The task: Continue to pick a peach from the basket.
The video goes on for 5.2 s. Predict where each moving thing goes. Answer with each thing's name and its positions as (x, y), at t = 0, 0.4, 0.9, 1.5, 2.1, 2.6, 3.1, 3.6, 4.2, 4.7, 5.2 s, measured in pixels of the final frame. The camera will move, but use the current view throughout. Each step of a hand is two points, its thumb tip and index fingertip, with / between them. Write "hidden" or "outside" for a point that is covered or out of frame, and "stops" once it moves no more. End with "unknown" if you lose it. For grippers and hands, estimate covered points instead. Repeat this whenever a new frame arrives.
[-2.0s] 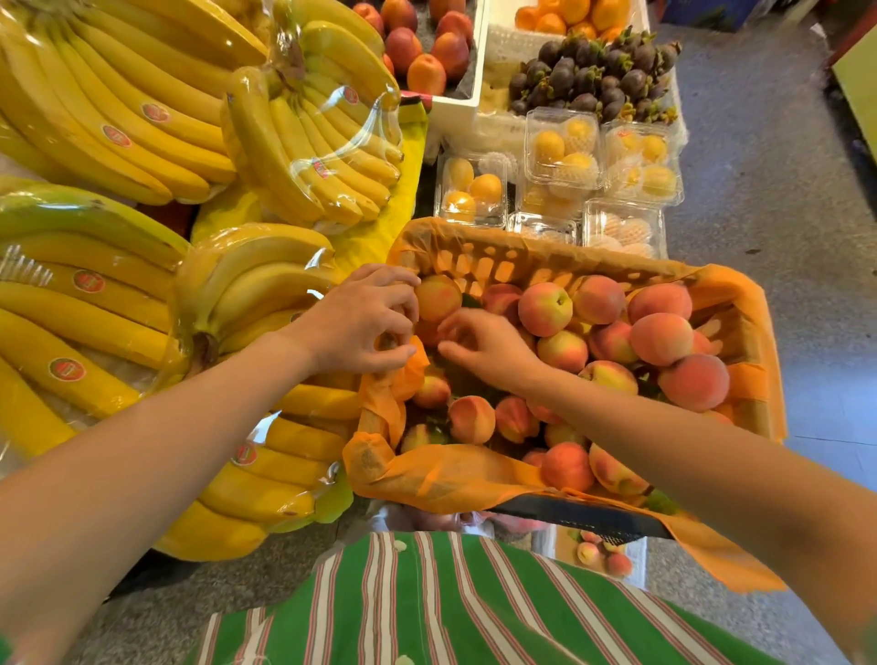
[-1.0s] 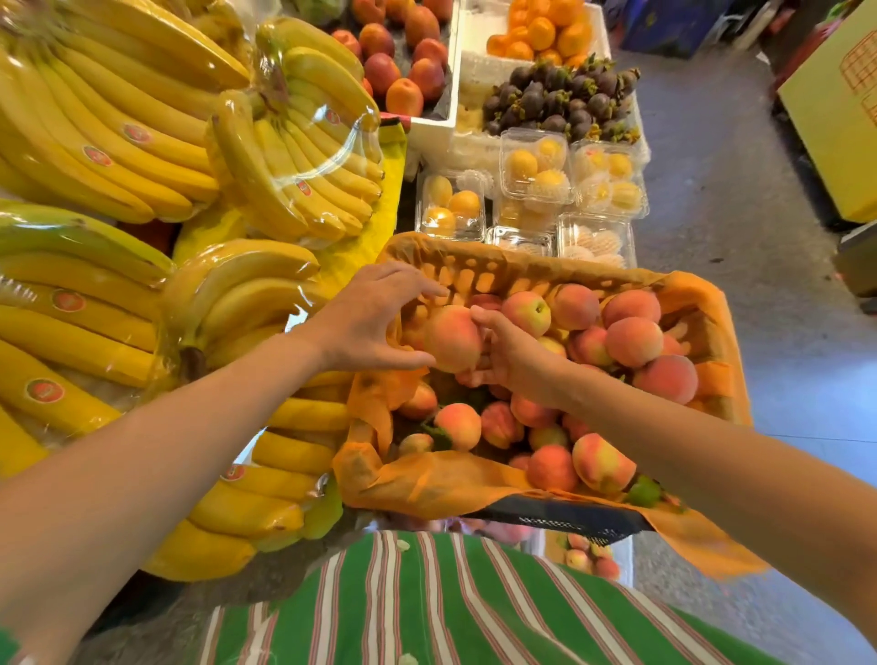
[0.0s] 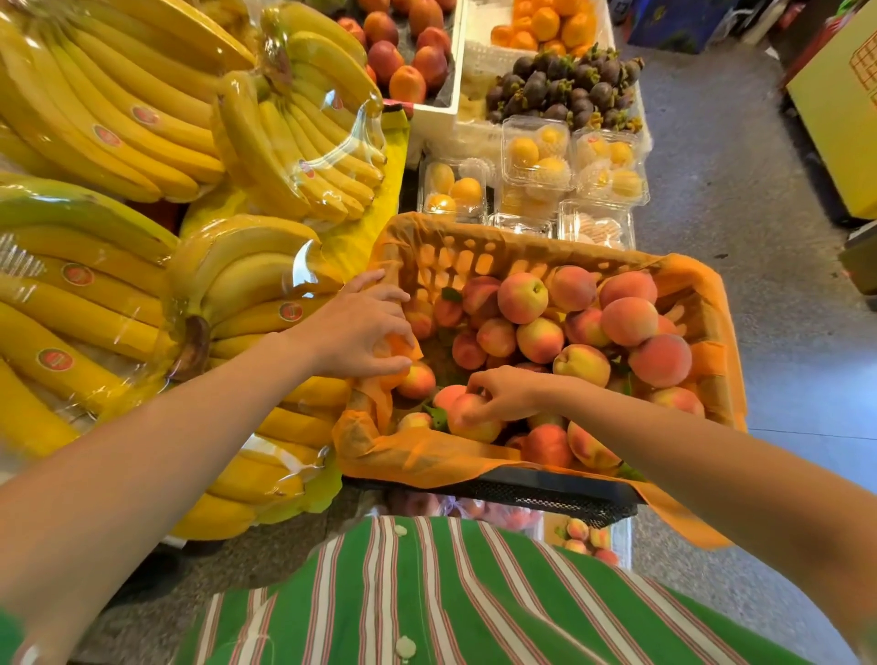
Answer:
yellow-pink peach: (474, 417) (486, 439) stops
red-yellow peach: hidden hidden hidden hidden (438, 346) (446, 353) (416, 372) stops
pink peach with a leaf: (481, 296) (481, 296) (481, 296) (481, 296) (481, 296) (481, 296) (481, 296) (454, 309) (444, 308) (442, 313) (451, 316)
left hand: (414, 359)/(412, 348) (412, 341)/(387, 346) (403, 331)/(387, 336) stops
right hand: (460, 418)/(467, 393) (450, 376)/(456, 366) (416, 334)/(409, 300) (419, 351)/(414, 317) (436, 346)/(432, 328) (449, 378)/(435, 325) (436, 337)/(430, 316) (457, 328)/(446, 288) (436, 326)/(438, 304) (440, 328)/(442, 301) (454, 278)/(429, 314)

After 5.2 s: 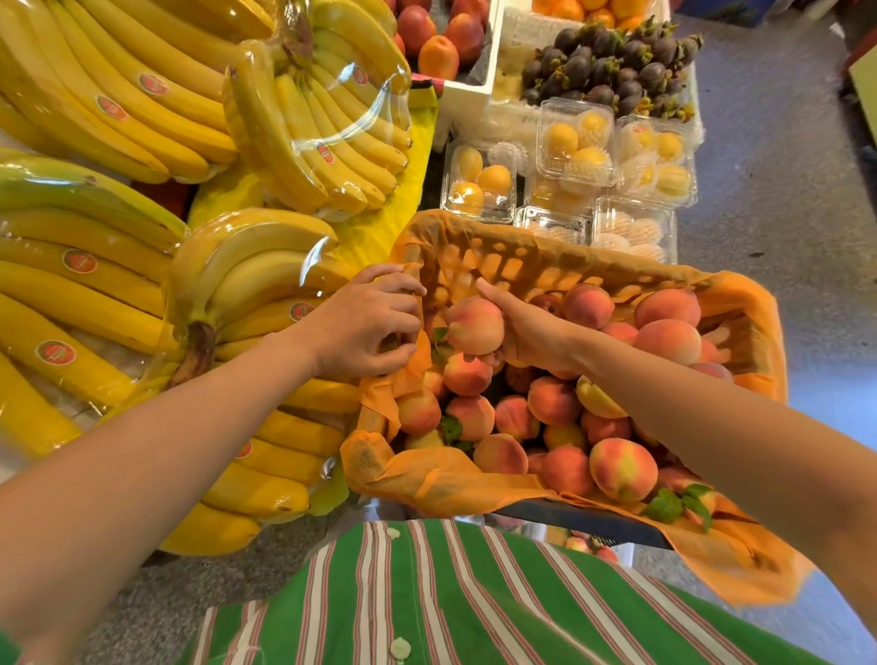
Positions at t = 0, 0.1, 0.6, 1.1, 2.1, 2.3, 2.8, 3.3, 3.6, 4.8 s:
pink peach with a leaf: (474, 326) (469, 331) (462, 448) stops
pale orange peach: (436, 324) (436, 324) (436, 324) (439, 332) (470, 407) (457, 401) stops
large pale pink peach: (667, 343) (667, 343) (667, 343) (667, 343) (667, 343) (667, 343) (667, 343) (663, 346) (620, 336) (482, 304)
large deep pink peach: (710, 373) (710, 373) (710, 373) (710, 373) (710, 373) (710, 373) (710, 373) (704, 392) (702, 381) hidden
left hand: (416, 346)/(405, 346) (416, 345)/(405, 346) (415, 347)/(406, 346) (415, 343)/(406, 346) (416, 345)/(408, 344) (438, 346)/(430, 344) (571, 342)/(589, 312) (653, 376)/(699, 333) (619, 368)/(648, 327) (475, 333)/(490, 276)
right hand: (479, 286)/(450, 323) (469, 297)/(448, 323) (446, 378)/(442, 367) (427, 336)/(440, 308) (454, 383)/(505, 404) (470, 381)/(495, 397) (663, 371)/(677, 326) (674, 418)/(709, 366) (666, 406)/(699, 352) (476, 321)/(489, 294)

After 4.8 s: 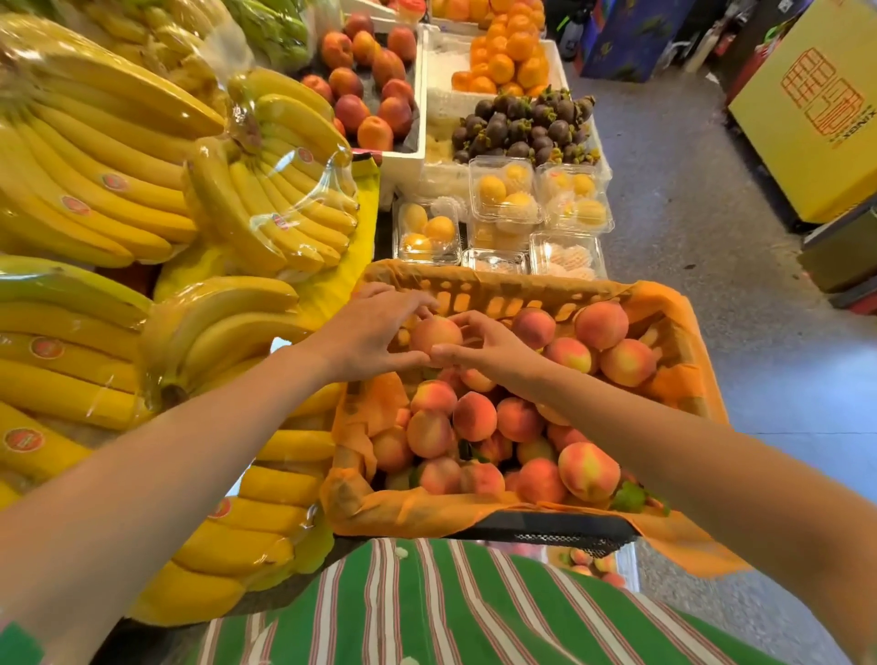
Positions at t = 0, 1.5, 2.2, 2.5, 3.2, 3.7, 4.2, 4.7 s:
dark red peach: (533, 328) (529, 325) (413, 345) (409, 346) (401, 346) stops
green-yellow blushed peach: hidden (519, 368) (519, 368) (519, 368) (520, 371) (565, 354) (562, 350) (492, 333)
large red peach: (600, 325) (600, 325) (600, 325) (600, 325) (600, 325) (599, 320) (582, 320) (543, 333)
large orange-pink peach: hidden (562, 392) (562, 392) (562, 392) (561, 398) (550, 421) stops
left hand: (432, 362)/(439, 310) (402, 340)/(409, 281) (393, 332)/(404, 288) (392, 334)/(406, 293) (519, 378)/(532, 344) (583, 371)/(559, 332) (580, 367)/(553, 338) (496, 322)/(491, 339)
right hand: (433, 351)/(442, 326) (522, 344)/(536, 313) (409, 339)/(425, 344) (409, 349)/(421, 350) (564, 396)/(585, 381) (584, 333)/(619, 306) (584, 339)/(610, 306) (549, 333)/(554, 306)

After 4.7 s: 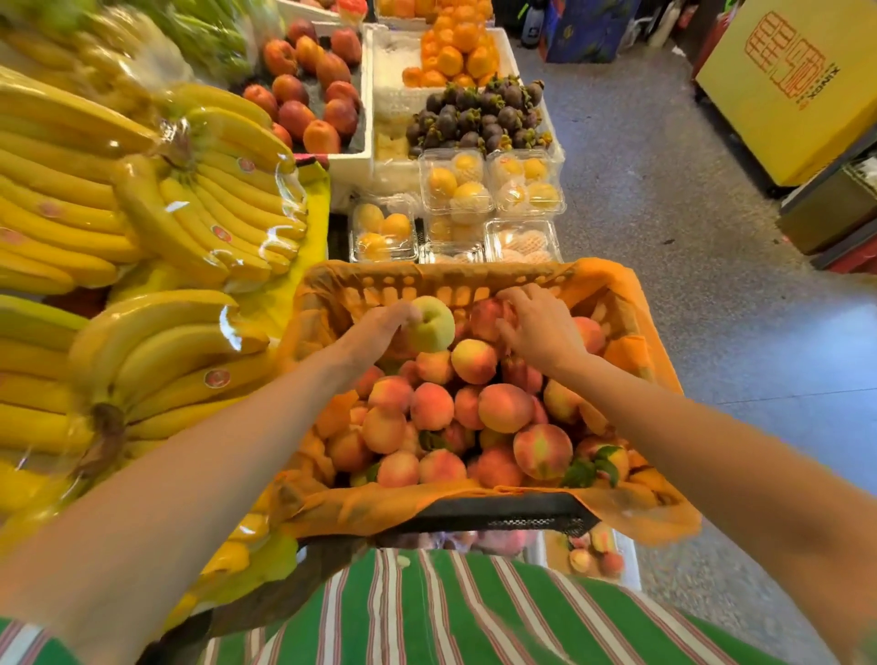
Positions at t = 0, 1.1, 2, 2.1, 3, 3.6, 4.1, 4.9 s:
green-yellow blushed peach: (429, 324) (386, 346) stops
large orange-pink peach: (504, 407) (504, 407) (504, 407) (503, 407) (448, 440) (349, 472) stops
pink and yellow peach: (473, 361) (473, 361) (473, 361) (473, 360) (405, 351) (342, 342) (383, 346) (361, 348)
left hand: (426, 312)/(432, 329) (325, 349)/(338, 317) (455, 367)/(464, 338) (469, 372)/(475, 337) (420, 359)/(418, 332) (349, 351)/(354, 319) (351, 354)/(352, 318) (359, 333)/(361, 319)
right hand: (496, 319)/(500, 291) (391, 360)/(395, 325) (506, 357)/(512, 339) (498, 395)/(503, 371) (444, 452)/(441, 412) (365, 448)/(363, 436) (368, 349)/(395, 328) (437, 346)/(433, 334)

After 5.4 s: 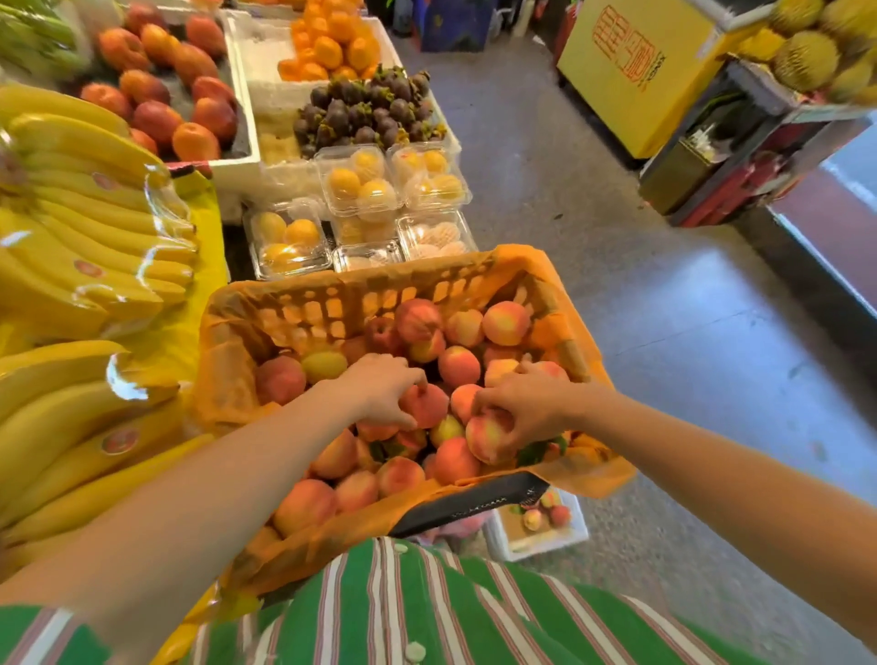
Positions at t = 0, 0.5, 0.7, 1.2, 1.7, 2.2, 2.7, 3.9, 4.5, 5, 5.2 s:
large red peach: (418, 319) (418, 319) (418, 319) (418, 319) (423, 318) (423, 343) (399, 347) (328, 384) stops
large red and yellow streaked peach: (491, 435) (454, 411) (408, 446) (390, 458) stops
orange-yellow blushed peach: (548, 373) (548, 373) (548, 373) (548, 373) (538, 388) (459, 415) (438, 429) (438, 429) (439, 429) (408, 372) (389, 344)
small yellow-pink peach: (502, 373) (502, 373) (502, 373) (502, 373) (502, 373) (502, 373) hidden hidden (503, 382) (491, 377) (468, 371)
left hand: (420, 423)/(427, 379) (407, 387)/(406, 368) (376, 402)/(381, 374) (378, 411)/(383, 388) (419, 348)/(437, 300) (414, 363)/(430, 314) (408, 363)/(411, 320) (298, 358)/(306, 339) (445, 453)/(454, 403) (419, 357)/(425, 347) (384, 321)/(398, 335)
right hand: (494, 445)/(477, 409) (455, 427)/(443, 386) (412, 465)/(399, 421) (436, 430)/(425, 407) (523, 417)/(513, 365) (454, 429)/(444, 388) (423, 354)/(417, 352) (371, 386)/(362, 362) (509, 408)/(485, 361) (488, 385)/(480, 353) (474, 356)/(470, 375)

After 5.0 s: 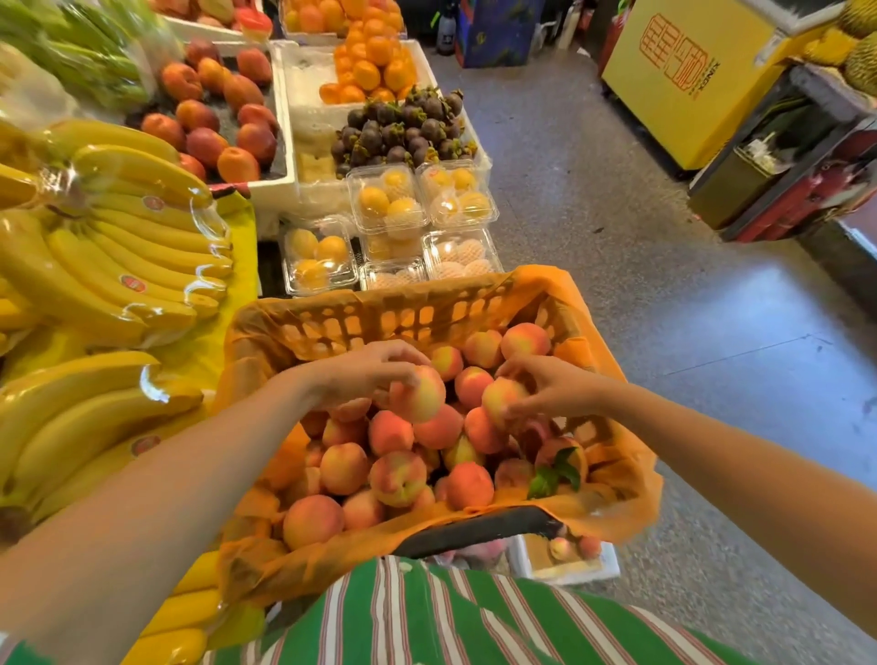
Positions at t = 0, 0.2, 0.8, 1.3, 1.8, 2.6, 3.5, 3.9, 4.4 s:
orange-yellow blushed peach: (417, 394) (398, 365) (285, 356) (257, 363) (328, 397) hidden hidden hidden hidden
small yellow-pink peach: (504, 400) (479, 394) (394, 377) (354, 353) hidden hidden (362, 352) stops
round red and yellow peach: (525, 343) (525, 343) (525, 343) (525, 343) (525, 343) (485, 355) (449, 465) (427, 446) (362, 446)
left hand: (427, 379)/(436, 369) (391, 343)/(409, 355) (299, 349)/(305, 324) (271, 362)/(274, 326) (332, 395)/(329, 350) (384, 387)/(392, 372) (399, 423)/(408, 402) (414, 465)/(422, 427) (367, 487)/(382, 431)
right hand: (500, 409)/(495, 376) (484, 380)/(479, 399) (375, 385)/(390, 363) (349, 344)/(374, 335) (318, 389)/(329, 374) (471, 369)/(466, 352) (452, 486)/(449, 439) (417, 456)/(422, 446) (460, 478)/(461, 450)

